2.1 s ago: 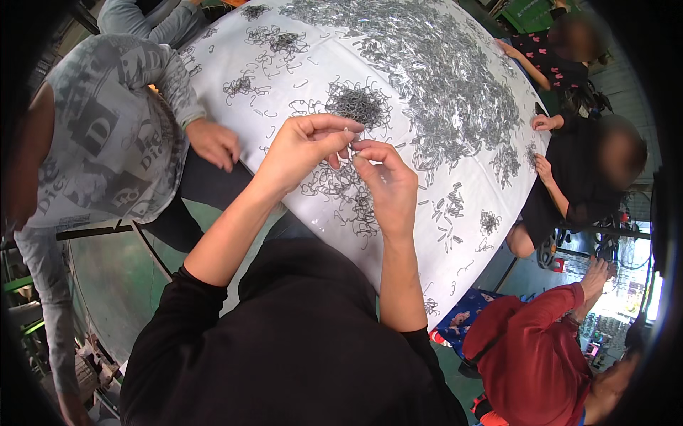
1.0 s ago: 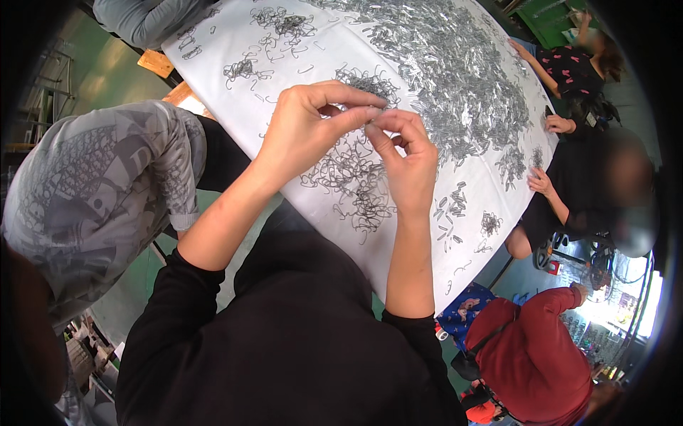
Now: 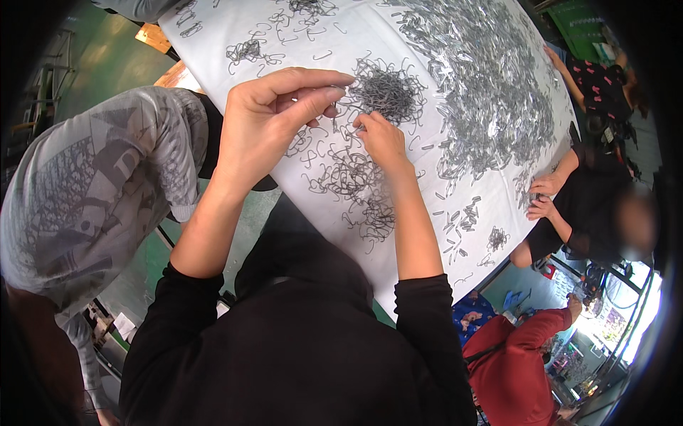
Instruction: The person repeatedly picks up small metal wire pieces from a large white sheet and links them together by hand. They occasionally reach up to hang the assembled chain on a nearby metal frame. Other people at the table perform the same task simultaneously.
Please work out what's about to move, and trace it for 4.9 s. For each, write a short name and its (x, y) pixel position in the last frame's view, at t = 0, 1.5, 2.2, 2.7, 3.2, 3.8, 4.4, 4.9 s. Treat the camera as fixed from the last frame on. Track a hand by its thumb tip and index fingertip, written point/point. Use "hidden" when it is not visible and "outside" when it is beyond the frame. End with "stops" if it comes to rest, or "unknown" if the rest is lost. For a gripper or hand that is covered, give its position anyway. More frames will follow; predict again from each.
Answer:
chain of linked metal hooks and clips: (339, 110) (341, 141) (418, 222) (487, 225) (475, 217) (455, 185) (444, 100) (407, 133)
small flat metal clip: hidden hidden hidden (430, 147) (465, 141) (494, 155) (454, 77) (419, 107)
left hand: (331, 97)/(344, 80) (332, 128)/(348, 110) (417, 201)/(440, 174) (425, 143)/(428, 135) (456, 146)/(455, 138) (483, 161)/(486, 149) (426, 89)/(435, 76) (398, 122)/(403, 105)
right hand: (360, 133)/(361, 129) (374, 163)/(375, 169) (444, 216)/(474, 208) (503, 249)/(524, 260) (489, 232)/(512, 239) (462, 173)/(486, 173) (384, 111)/(392, 94) (418, 123)/(421, 109)

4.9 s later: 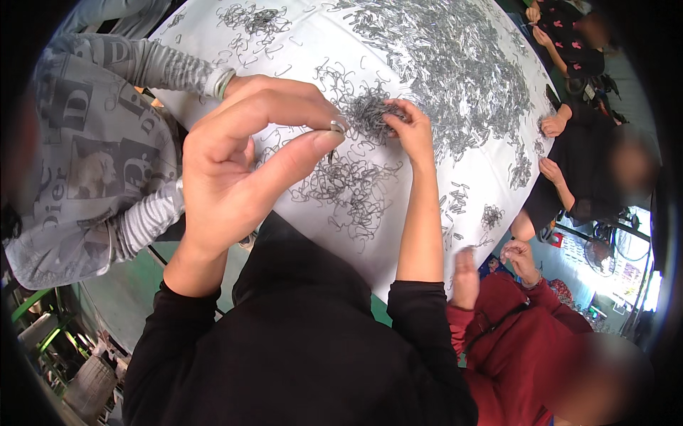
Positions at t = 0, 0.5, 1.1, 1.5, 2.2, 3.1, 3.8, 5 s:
chain of linked metal hooks and clips: (331, 152) (343, 176) (344, 172) (386, 189) (480, 235) (482, 218) (463, 156) (466, 192)
curved wire hook: hidden hidden hidden (419, 175) (518, 234) (507, 211) (464, 155) hidden
small flat metal clip: (337, 127) (348, 152) (348, 152) (395, 174) (490, 232) hidden hidden hidden
small flat metal clip: hidden hidden hidden hidden hidden (476, 129) (492, 133) (478, 174)
left hand: (322, 144)/(322, 130) (340, 169)/(338, 158) (339, 168)/(339, 156) (382, 183)/(387, 172) (428, 152)/(431, 145) (468, 138)/(469, 128) (479, 138)/(484, 124) (466, 170)/(493, 138)
right hand: (384, 117)/(385, 104) (390, 141)/(392, 138) (381, 137)/(386, 136) (426, 173)/(442, 165) (508, 244)/(532, 251) (498, 223)/(522, 227) (449, 134)/(449, 129) (505, 186)/(525, 179)

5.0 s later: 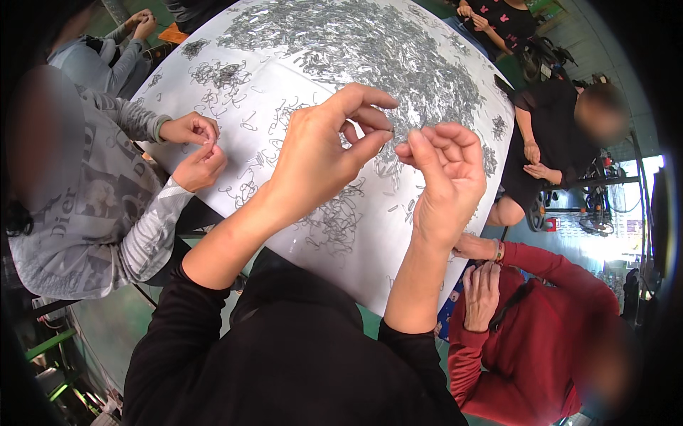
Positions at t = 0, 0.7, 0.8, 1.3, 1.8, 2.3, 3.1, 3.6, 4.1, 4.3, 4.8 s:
chain of linked metal hooks and clips: (386, 151) (451, 148) (454, 147) (442, 157) (420, 222) (433, 211) (276, 367) (241, 299) (240, 280) (240, 279) (255, 273)
curved wire hook: (403, 138) (523, 136) (524, 135) (514, 145) (464, 195) (446, 193) hidden hidden hidden hidden hidden
small flat metal clip: (391, 133) (484, 137) (487, 136) (477, 147) hidden hidden hidden hidden hidden hidden hidden
small flat metal clip: hidden hidden hidden (365, 152) (417, 118) (464, 171) (265, 338) (243, 326) hidden hidden hidden
left hand: (381, 134)/(391, 101) (375, 171)/(373, 168) (376, 173)/(375, 170) (363, 156)/(361, 152) (411, 115)/(403, 110) (476, 158)/(466, 142) (253, 363)/(252, 332) (250, 334)/(245, 322) (259, 319)/(257, 309) (262, 317)/(260, 307) (269, 309)/(267, 300)
right hand: (415, 133)/(437, 125) (505, 143)/(537, 149) (511, 144)/(537, 146) (500, 153)/(533, 159) (482, 191)/(508, 192) (452, 191)/(476, 192) (326, 213)/(324, 198) (333, 179)/(335, 171) (316, 132)/(326, 116) (329, 122)/(330, 108) (331, 190)/(319, 179)

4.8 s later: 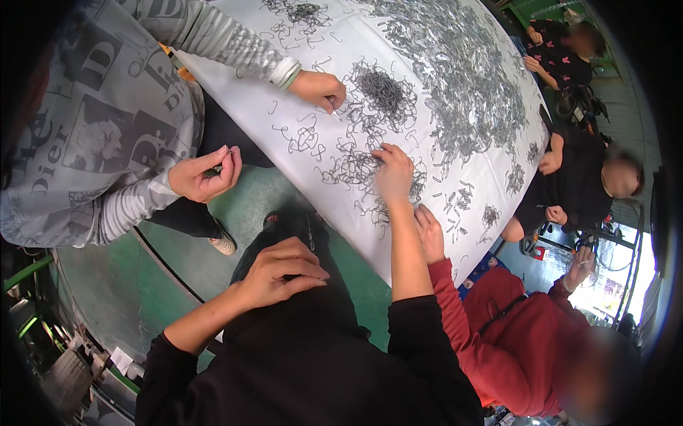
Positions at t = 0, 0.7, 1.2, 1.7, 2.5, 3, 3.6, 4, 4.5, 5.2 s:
chain of linked metal hooks and clips: (312, 241) hidden hidden hidden hidden (323, 279) (339, 286) (348, 271) (357, 262) (347, 271)
left hand: (321, 284)/(324, 275) (314, 288)/(316, 279) (311, 284)/(313, 277) (312, 285)/(314, 279) (318, 288)/(321, 282) (318, 280)/(327, 272) (331, 272)/(339, 257) (405, 148)/(409, 142) (419, 151)/(423, 148) (354, 262)/(354, 256)
right hand: (382, 162)/(373, 149) (383, 130)/(385, 128) (375, 134)/(378, 135) (369, 130)/(374, 131) (376, 134)/(374, 138) (356, 272)/(371, 264) (343, 291)/(358, 298) (343, 288)/(354, 298) (347, 285)/(359, 288) (343, 272)/(353, 279)

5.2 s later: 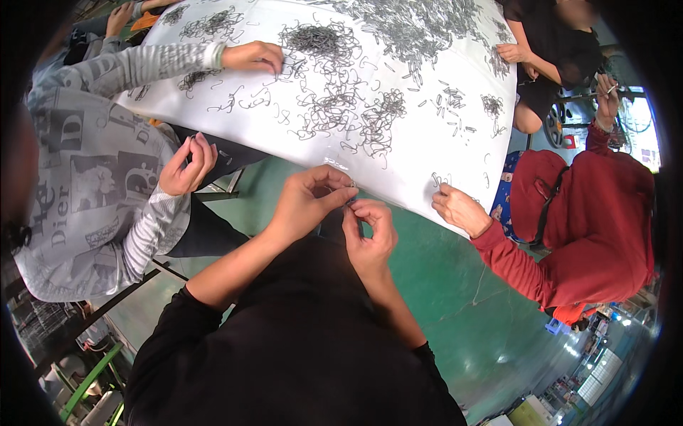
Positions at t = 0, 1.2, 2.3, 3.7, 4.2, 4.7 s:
chain of linked metal hooks and clips: (350, 204) (318, 178) (334, 204) (343, 199) (329, 206) (324, 200)
left hand: (351, 191)/(349, 186) (319, 186)/(316, 177) (327, 205)/(330, 193) (347, 165)/(345, 161) (321, 199)/(319, 194) (319, 204)/(318, 195)
right hand: (349, 209)/(359, 210) (381, 84)/(385, 89) (347, 198)/(358, 196) (347, 209)/(361, 213) (332, 210)/(342, 213) (332, 204)/(336, 199)

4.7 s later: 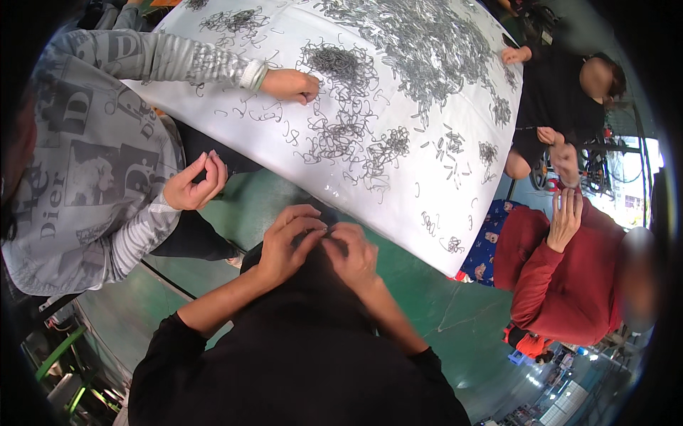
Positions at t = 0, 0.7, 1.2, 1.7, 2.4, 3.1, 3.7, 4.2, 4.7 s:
chain of linked metal hooks and clips: (324, 230) (307, 206) (318, 222) (338, 239) (365, 228) (361, 238) (352, 230) (349, 225) (345, 229)
left hand: (319, 233)/(320, 225) (316, 228)/(316, 219) (313, 231)/(313, 222) (328, 243)/(335, 232) (409, 121)/(407, 112) (360, 228)/(361, 222) (344, 238)/(349, 230) (343, 241)/(348, 230) (334, 237)/(341, 227)
right hand: (330, 233)/(336, 231) (368, 108)/(374, 105) (364, 184)/(377, 174) (348, 239)/(365, 241) (361, 250)/(375, 259) (363, 244)/(374, 254) (379, 201)/(384, 200) (370, 119)/(374, 118) (365, 231)/(379, 215)

